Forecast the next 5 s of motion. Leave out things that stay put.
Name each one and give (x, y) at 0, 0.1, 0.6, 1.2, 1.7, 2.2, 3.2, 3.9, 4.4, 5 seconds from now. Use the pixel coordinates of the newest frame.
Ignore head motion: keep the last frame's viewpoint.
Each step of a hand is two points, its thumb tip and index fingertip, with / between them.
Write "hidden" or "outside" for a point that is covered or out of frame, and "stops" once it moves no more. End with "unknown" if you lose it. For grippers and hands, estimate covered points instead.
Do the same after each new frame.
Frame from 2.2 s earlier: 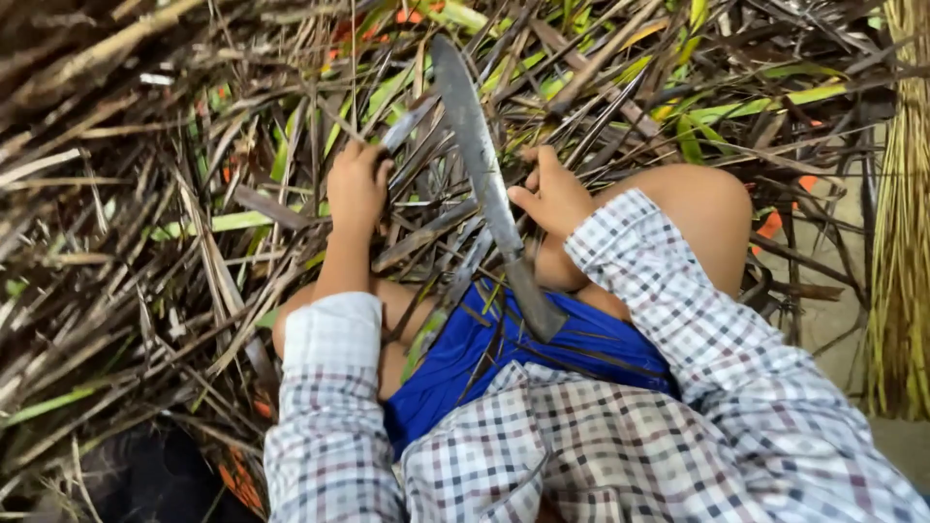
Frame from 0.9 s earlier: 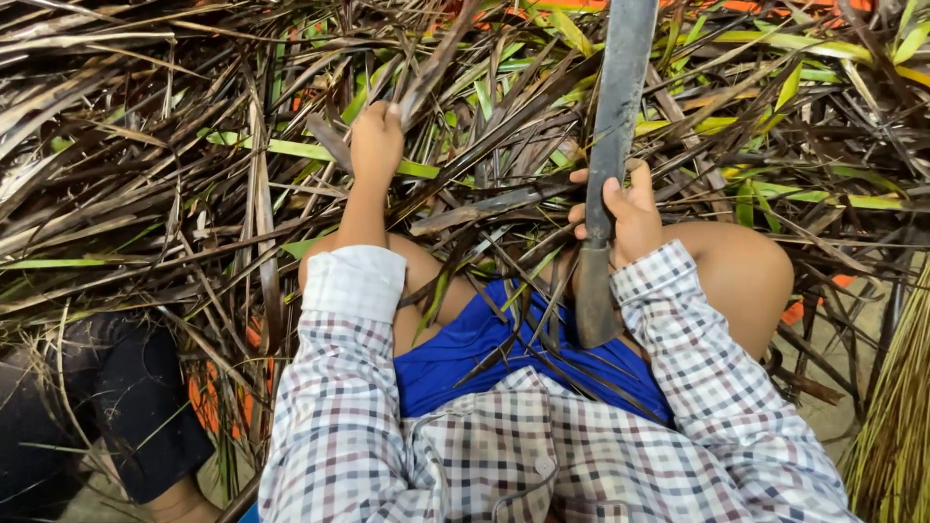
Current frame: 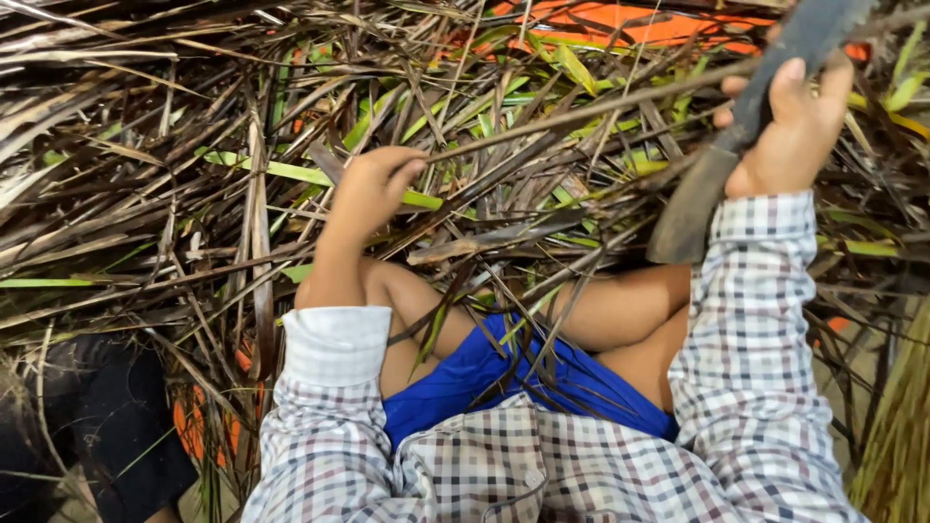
machete with dark blade: (777, 80) (758, 95) (702, 100) (692, 121) (614, 131) (757, 101) (787, 101) (554, 138) (525, 180) (505, 186)
long brown palm leaflet with thin midrib: (639, 99) (630, 118) (602, 103) (521, 105) (474, 116) (434, 119) outside (772, 130) (642, 130) (679, 139)
left hand: (420, 165)/(428, 156) (432, 175)/(438, 166) (368, 146)/(383, 140) (342, 161)/(361, 139) (319, 164)/(324, 146) (617, 90)/(624, 83) (554, 0)/(581, 11) (517, 203)/(527, 195) (507, 220)/(531, 199) (503, 221)/(520, 200)
right hand: (790, 58)/(801, 35) (771, 83)/(783, 66) (694, 119)/(701, 103) (689, 119)/(697, 112) (610, 154)/(612, 150) (759, 107)/(749, 98) (768, 125)/(775, 105) (595, 221)/(593, 148) (554, 255)/(547, 187) (553, 252)/(542, 187)

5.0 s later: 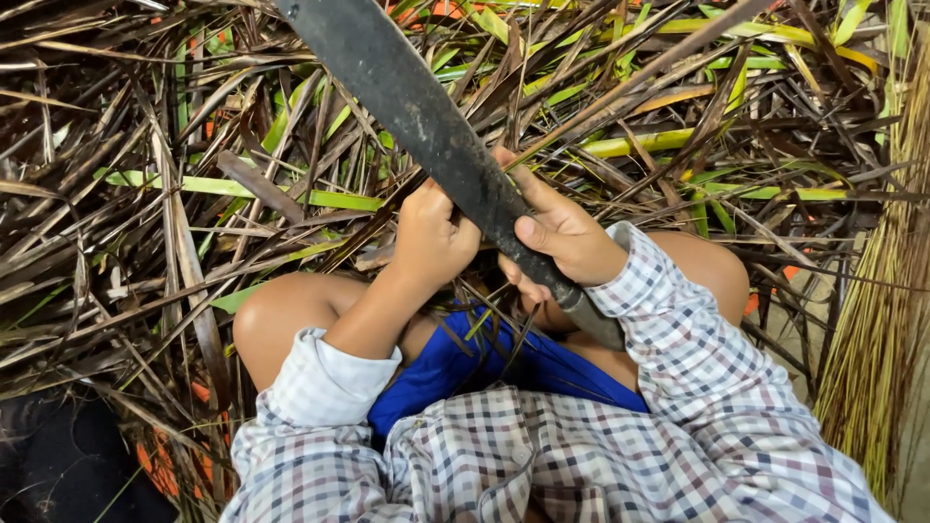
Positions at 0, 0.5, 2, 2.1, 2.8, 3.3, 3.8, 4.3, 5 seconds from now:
machete with dark blade: (453, 157) (517, 112) (710, 52) (714, 51) (769, 62) (636, 91) (430, 151) (438, 142) (452, 161)
long brown palm leaflet with thin midrib: (639, 80) (675, 64) (652, 105) (657, 110) hidden hidden (560, 67) (572, 94) (668, 3)
left hand: (460, 194)/(475, 167) (491, 186)/(497, 181) unknown
right hand: (516, 224)/(496, 152) (567, 195)/(564, 119) (708, 100)/(717, 44) (711, 98)/(721, 40) (777, 74)/(801, 27) (635, 146)/(671, 64) (500, 227)/(495, 144) (515, 223)/(501, 143) (531, 242)/(500, 142)

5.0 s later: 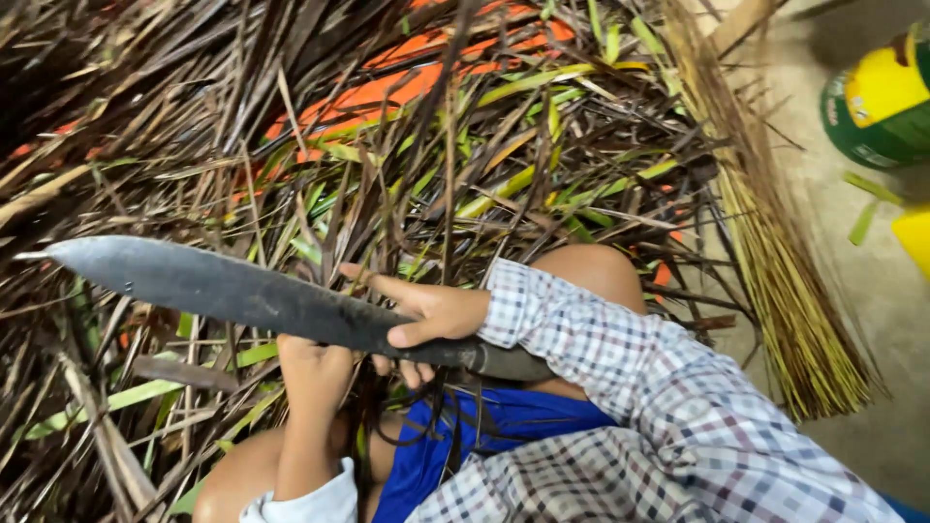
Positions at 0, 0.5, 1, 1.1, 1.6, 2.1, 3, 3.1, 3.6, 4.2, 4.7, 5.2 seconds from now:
machete with dark blade: (298, 308) (306, 307) (327, 274) (322, 277) (332, 277) (311, 315) (398, 187) (382, 200) (349, 249) (375, 203) (440, 171) (491, 148)
long brown palm leaflet with thin midrib: (421, 123) (414, 120) (415, 165) (414, 174) (411, 173) (400, 161) (419, 182) (414, 198) (417, 193) (412, 194) (406, 208) (386, 205)
left hand: (334, 322)/(347, 306) (336, 332)/(349, 316) (344, 330)/(342, 313) (337, 331)/(338, 316) (344, 321)/(346, 311) (342, 341)/(353, 335) (327, 333)/(328, 312) (341, 324)/(342, 306) (352, 301)/(356, 294) (338, 304)/(341, 298) (305, 321)/(309, 320) (230, 335)/(238, 333)
right hand: (392, 342)/(340, 272) (383, 327)/(337, 283) (396, 307)/(357, 262) (396, 306)/(360, 251) (393, 317)/(361, 253) (386, 347)/(347, 294) (431, 242)/(416, 181) (422, 253)/(409, 191) (406, 304)/(386, 226) (425, 267)/(408, 200) (458, 221)/(451, 150) (495, 181)/(505, 114)

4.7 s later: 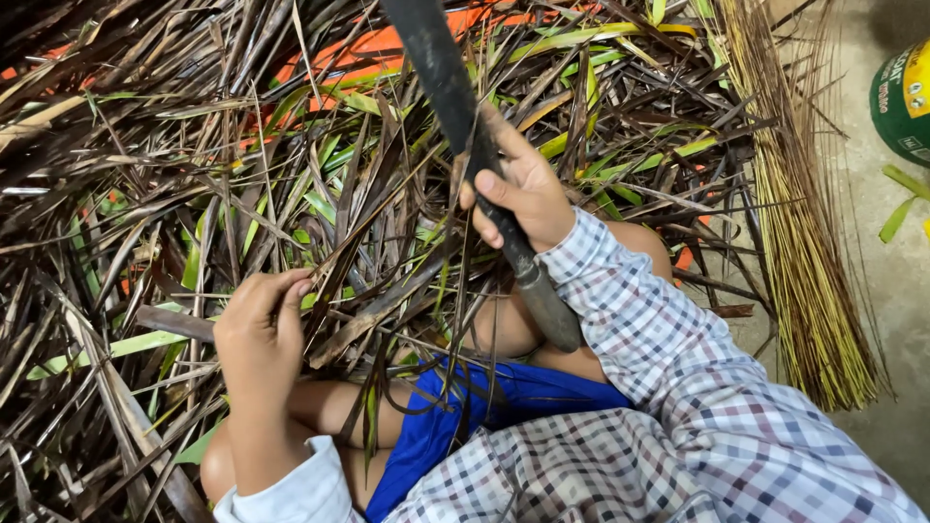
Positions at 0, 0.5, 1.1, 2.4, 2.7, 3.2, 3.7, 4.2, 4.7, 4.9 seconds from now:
machete with dark blade: (462, 123) (520, 101) (538, 95) (330, 232) (328, 227) (329, 224) (370, 173) (371, 185) (378, 178) (410, 151)
long brown palm leaflet with thin midrib: (421, 163) (399, 157) (370, 179) (411, 155) (413, 156) (413, 158) (409, 178) (403, 185) (402, 195) (403, 197)
left hand: (306, 278)/(311, 277) (225, 286)/(234, 285) (157, 299)/(171, 284) (366, 247)/(359, 228) (364, 245)/(360, 229) (355, 255)/(360, 234) (363, 259)/(361, 252) (357, 261)/(354, 254) (353, 264)/(351, 260) (349, 267)/(349, 262)
right hand: (478, 181)/(475, 101) (523, 139)/(539, 64) (534, 123)/(556, 52) (402, 289)/(371, 220) (405, 285)/(376, 216) (406, 285)/(378, 212) (418, 239)/(403, 164) (420, 259)/(402, 176) (430, 250)/(408, 170) (452, 223)/(438, 145)

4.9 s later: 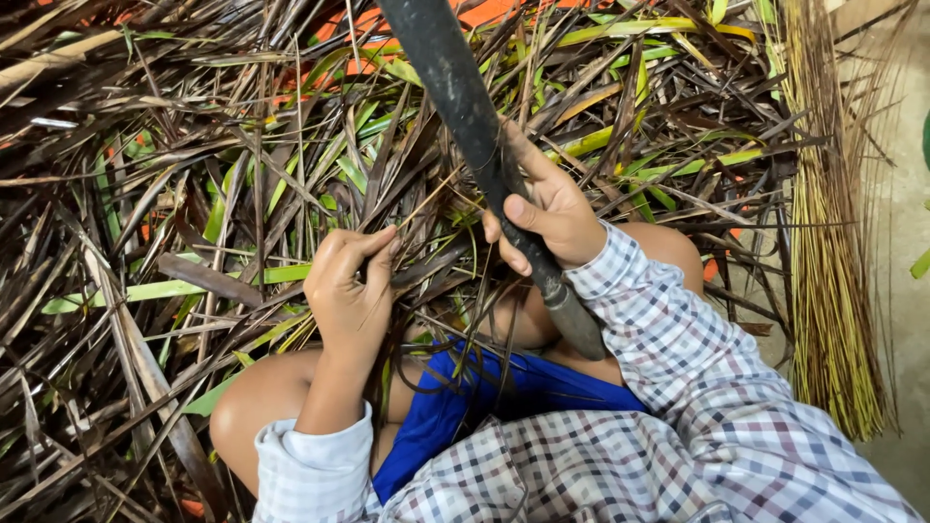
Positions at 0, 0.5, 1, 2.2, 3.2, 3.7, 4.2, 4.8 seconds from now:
machete with dark blade: (472, 123) (505, 117) (440, 144) (509, 121) (555, 113) (584, 109) (604, 105) (621, 105)
long brown palm leaflet with thin midrib: (458, 171) (467, 167) (443, 185) (463, 177) (462, 173) (443, 169) (437, 172) (397, 171)
left hand: (392, 237)/(394, 233) (386, 237)/(374, 218) (382, 232)/(386, 227) (355, 252)/(359, 244) (300, 264)/(301, 256) (260, 262)/(257, 254) (238, 259)/(240, 254) (182, 261)/(180, 259)
right hand: (505, 204)/(500, 121) (523, 193)/(532, 104) (487, 233)/(483, 142) (530, 208)/(542, 108) (561, 191)/(581, 97) (585, 178)/(616, 86) (600, 169)/(641, 80) (618, 162)/(663, 74)

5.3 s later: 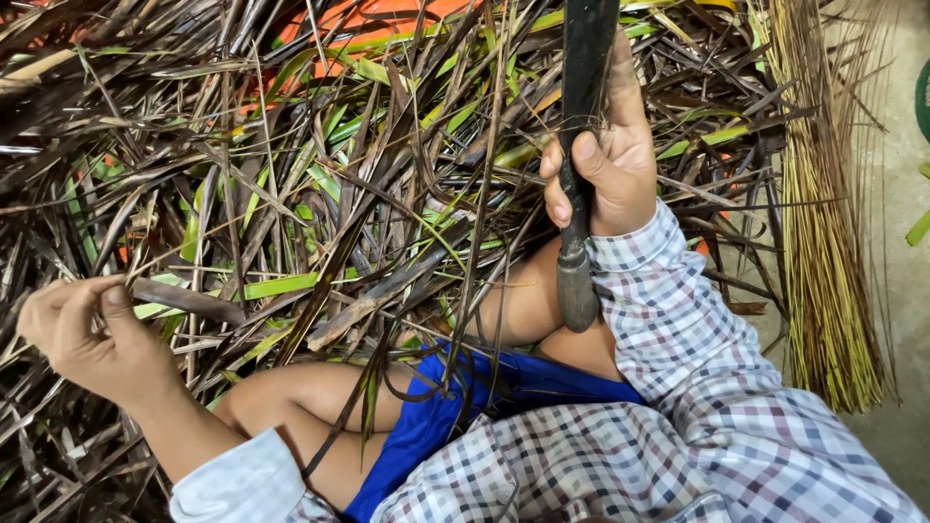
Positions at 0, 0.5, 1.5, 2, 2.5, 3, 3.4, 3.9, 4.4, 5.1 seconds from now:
machete with dark blade: (584, 81) (590, 78) (642, 71) (488, 102) (312, 182) (367, 148) (396, 142) (346, 173) (311, 234) (327, 203)
long brown palm leaflet with thin midrib: (341, 171) (318, 180) (138, 213) (23, 234) (477, 116) (453, 125) (416, 148) (380, 156) (346, 196) (395, 156)
left hand: (115, 281)/(122, 276) (37, 298)/(56, 295) outside outside (295, 250)/(292, 248) (332, 247)/(323, 230) (335, 237)/(340, 228) (317, 231)/(316, 218) (327, 253)/(327, 247) (330, 242)/(337, 246)
right hand: (582, 143)/(623, 43) (586, 132)/(632, 39) (643, 81)/(701, 13) (495, 174)/(495, 79) (417, 272)/(394, 174) (437, 236)/(409, 152) (434, 216)/(418, 122) (410, 250)/(385, 163) (378, 286)/(339, 210) (394, 267)/(366, 185)

